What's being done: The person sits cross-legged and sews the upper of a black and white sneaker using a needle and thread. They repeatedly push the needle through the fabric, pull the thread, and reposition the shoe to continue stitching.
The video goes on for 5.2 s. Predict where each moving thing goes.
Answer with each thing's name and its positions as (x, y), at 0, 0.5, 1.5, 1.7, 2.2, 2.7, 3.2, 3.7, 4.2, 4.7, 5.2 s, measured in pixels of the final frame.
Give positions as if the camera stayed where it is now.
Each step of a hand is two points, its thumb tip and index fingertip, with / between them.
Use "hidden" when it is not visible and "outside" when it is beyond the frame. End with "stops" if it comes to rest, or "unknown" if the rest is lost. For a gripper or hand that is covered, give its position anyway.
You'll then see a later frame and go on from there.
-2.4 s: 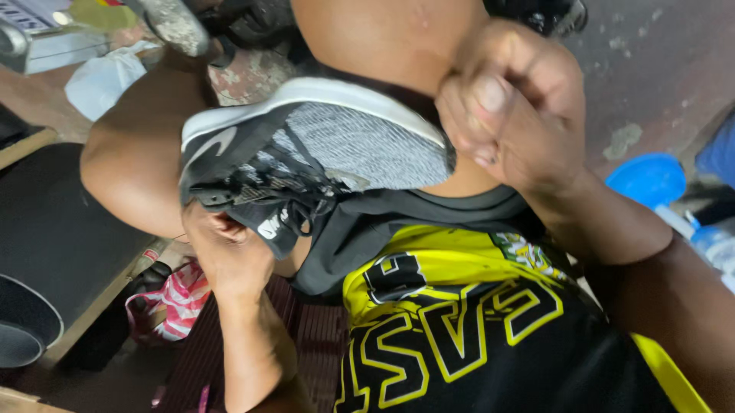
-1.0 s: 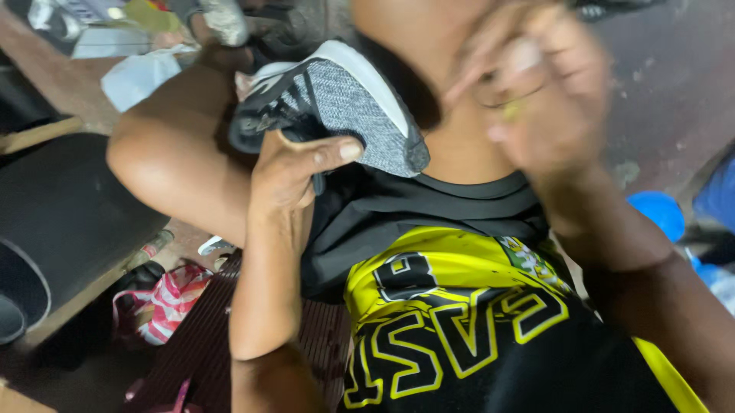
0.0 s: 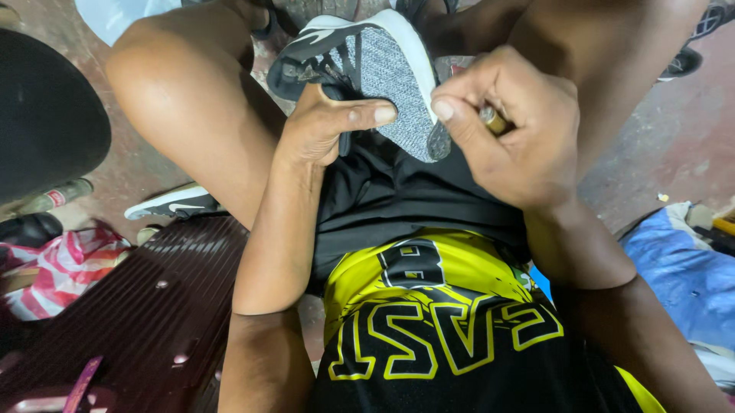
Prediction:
black and gray sneaker with white sole: (354, 78) (343, 69) (335, 64) (341, 63) (370, 68) (358, 91) (354, 95) (347, 96) (370, 92) (374, 96) (390, 90)
stitching awl with yellowish handle: (491, 117) (502, 162) (456, 129) (524, 162) (522, 107) (510, 109) (519, 112) (527, 116) (536, 119) (567, 100) (566, 106)
left hand: (380, 117)/(382, 70) (373, 120)/(366, 63) (380, 116)/(363, 69) (396, 112)/(381, 69) (428, 127)/(425, 103) (452, 141)/(461, 115) (458, 147)/(448, 125) (424, 152)/(448, 128) (466, 157)/(446, 132) (180, 218)/(192, 224) (298, 205)/(269, 193)
right hand: (440, 98)/(452, 103) (496, 149)/(481, 126) (483, 137)/(459, 123) (501, 134)/(478, 111) (555, 124)/(534, 95) (538, 132)/(522, 105) (528, 129)/(519, 106) (504, 114)/(509, 110) (516, 110)/(527, 107) (536, 103)/(539, 104) (548, 105)/(550, 91)

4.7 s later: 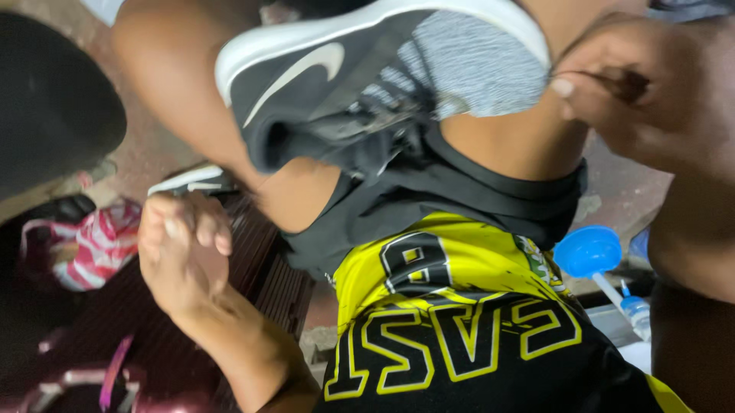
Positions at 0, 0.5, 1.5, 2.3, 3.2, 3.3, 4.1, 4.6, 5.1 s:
black and gray sneaker with white sole: (373, 78) (395, 66) (378, 77) (359, 77) (334, 83) (335, 84) (333, 82) (328, 86) (322, 90)
stitching awl with yellowish handle: (603, 78) (601, 85) (597, 100) (603, 98) (537, 88) (533, 89) (511, 97) (504, 100) (531, 96)
left hand: (174, 220)/(189, 224) (296, 200)/(264, 189) (320, 180)/(295, 160) (324, 153)/(324, 114) (327, 128)/(332, 96) (327, 126)/(332, 94) (332, 123)/(332, 85) (327, 120)/(326, 79) (322, 132)/(317, 87)
right hand: (564, 82)/(567, 82) (580, 80)/(584, 62) (562, 94)/(562, 85) (562, 87)/(560, 82) (557, 107)/(558, 98) (549, 102)/(557, 97) (519, 108)/(533, 98) (526, 126)/(536, 121) (554, 109)/(553, 86)

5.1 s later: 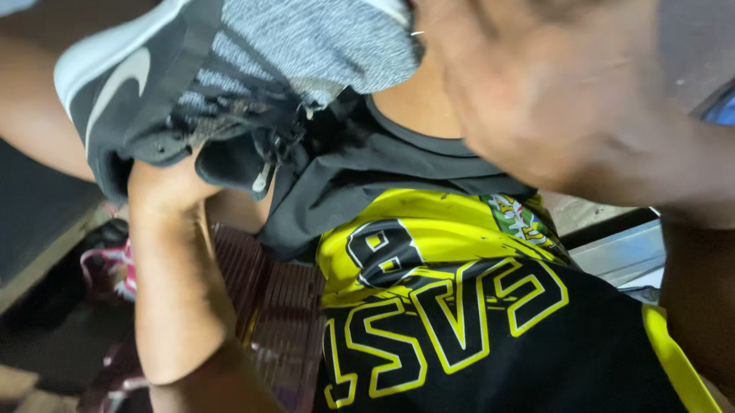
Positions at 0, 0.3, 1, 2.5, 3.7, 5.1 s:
black and gray sneaker with white sole: (224, 80) (225, 66) (240, 58) (240, 69) (32, 157) (32, 157)
stitching awl with yellowish handle: (418, 33) hidden hidden hidden (540, 102) (526, 103)
black thread: hidden hidden hidden (478, 18) (426, 100) hidden
left hand: (239, 128)/(218, 78) (242, 126)/(219, 75) (263, 116)/(240, 62) (205, 158)/(204, 161) (430, 98)/(436, 64) outside
right hand: (453, 42)/(440, 11) (434, 32)/outside (466, 32)/outside (524, 28)/outside (480, 115)/(471, 87) (438, 78)/(442, 59)

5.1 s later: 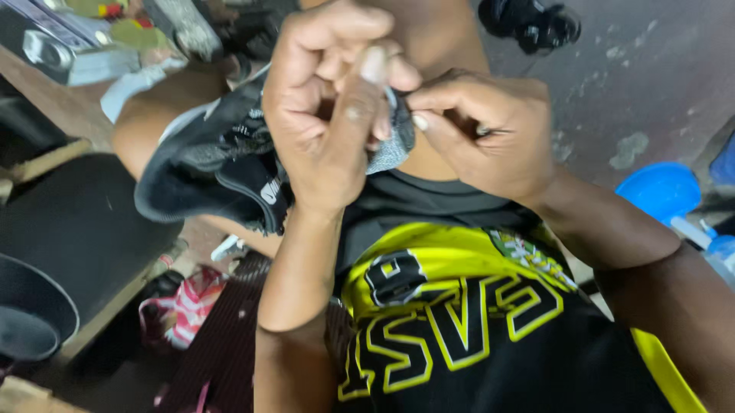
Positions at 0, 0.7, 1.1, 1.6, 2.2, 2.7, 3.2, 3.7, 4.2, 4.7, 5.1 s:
black and gray sneaker with white sole: (235, 143) (235, 143) (235, 143) (235, 143) (235, 143) (235, 143) (235, 143) (235, 143) (235, 143) (292, 149) (289, 163)
stitching awl with yellowish handle: (482, 130) (487, 132) (483, 116) (479, 95) (533, 122) (477, 107) (476, 118) (476, 129) (476, 139) (439, 146) (449, 146)
black thread: hidden (336, 105) (350, 93) (359, 93) (451, 104) (403, 107) (452, 120) (469, 139) (440, 134) (445, 122) (449, 113)
left hand: (370, 65)/(369, 41) (297, 106)/(283, 85) (313, 97)/(299, 81) (321, 100)/(307, 85) (393, 96)/(395, 43) (438, 146)/(424, 32) (442, 150)/(416, 26) (449, 149)/(420, 22) (416, 163)/(418, 97) (278, 228)/(258, 206) (289, 232)/(274, 241)
right hand: (418, 118)/(419, 106) (415, 124)/(407, 104) (393, 113)/(397, 106) (425, 110)/(414, 116) (537, 52)/(527, 55) (447, 119)/(463, 114) outside (522, 128)/(515, 101) (471, 155)/(458, 108) (398, 175)/(409, 103) (402, 170)/(408, 110)

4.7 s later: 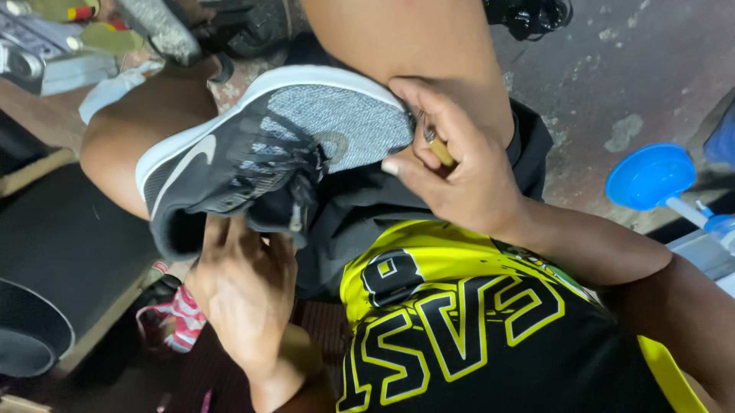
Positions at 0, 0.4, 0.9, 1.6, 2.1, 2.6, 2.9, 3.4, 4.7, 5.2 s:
black and gray sneaker with white sole: (276, 147) (274, 159) (296, 134) (300, 140) (300, 137) (306, 140) (305, 150) (303, 154) (295, 159) (297, 170)
stitching awl with yellowish handle: (433, 138) (444, 137) (472, 95) (466, 101) (471, 89) (467, 111) (510, 119) (551, 61) (551, 60) (497, 63)
black thread: (440, 111) (446, 102) (452, 92) (319, 172) (226, 228) (362, 182) (457, 149) (441, 164) (484, 139) (469, 147)
left hand: (266, 230)/(244, 208) (278, 234)/(263, 244) (243, 226)/(238, 249) (132, 275)/(132, 308) (268, 226)/(261, 215) (289, 197)/(272, 181) (295, 187)/(279, 172) (298, 191)/(264, 169) (305, 194)/(257, 151) (293, 209)/(256, 169)
right hand: (391, 170)/(400, 92) (395, 164)/(399, 100) (411, 138)/(414, 75) (413, 140)/(424, 80) (412, 128)/(429, 65) (419, 161)/(417, 69) (493, 171)/(480, 51) (462, 140)/(449, 80) (514, 77)/(517, 114) (457, 74)/(474, 107)

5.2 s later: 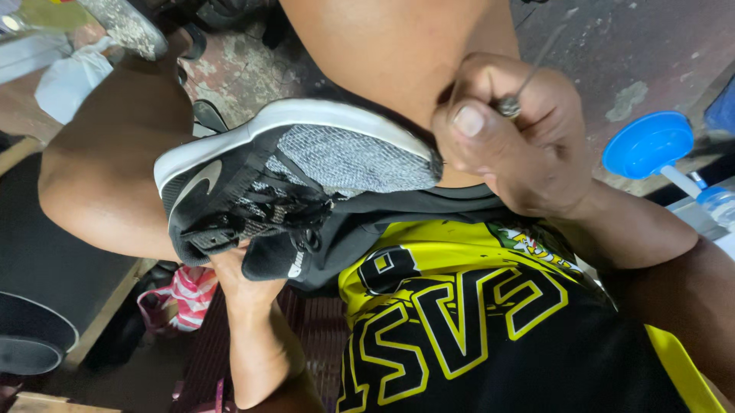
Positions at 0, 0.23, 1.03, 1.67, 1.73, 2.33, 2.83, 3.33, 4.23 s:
black and gray sneaker with white sole: (287, 178) (289, 182) (263, 126) (256, 125) (260, 125) (274, 123) (296, 128) (293, 130) (268, 125)
stitching awl with yellowish handle: (509, 106) (537, 74) (602, 54) outside outside (492, 90) (480, 106) (436, 219) (394, 192)
black thread: (467, 155) (460, 159) (457, 98) (468, 73) (463, 77) (426, 110) (426, 118) (201, 248) (201, 248)
left hand: (286, 219)/(243, 180) (286, 223)/(240, 184) (302, 171)/(264, 90) (268, 159)/(275, 113) (270, 151)/(280, 112) (273, 144)/(296, 109) (310, 181)/(292, 94) (313, 182)/(278, 93) (319, 169)/(278, 119)
right hand: (466, 119)/(481, 145) (498, 80)/(503, 121) (620, 5)/(577, 8) outside outside (498, 88)/(477, 86) (479, 107)/(465, 99) (412, 207)/(384, 191) (396, 192)/(366, 179)

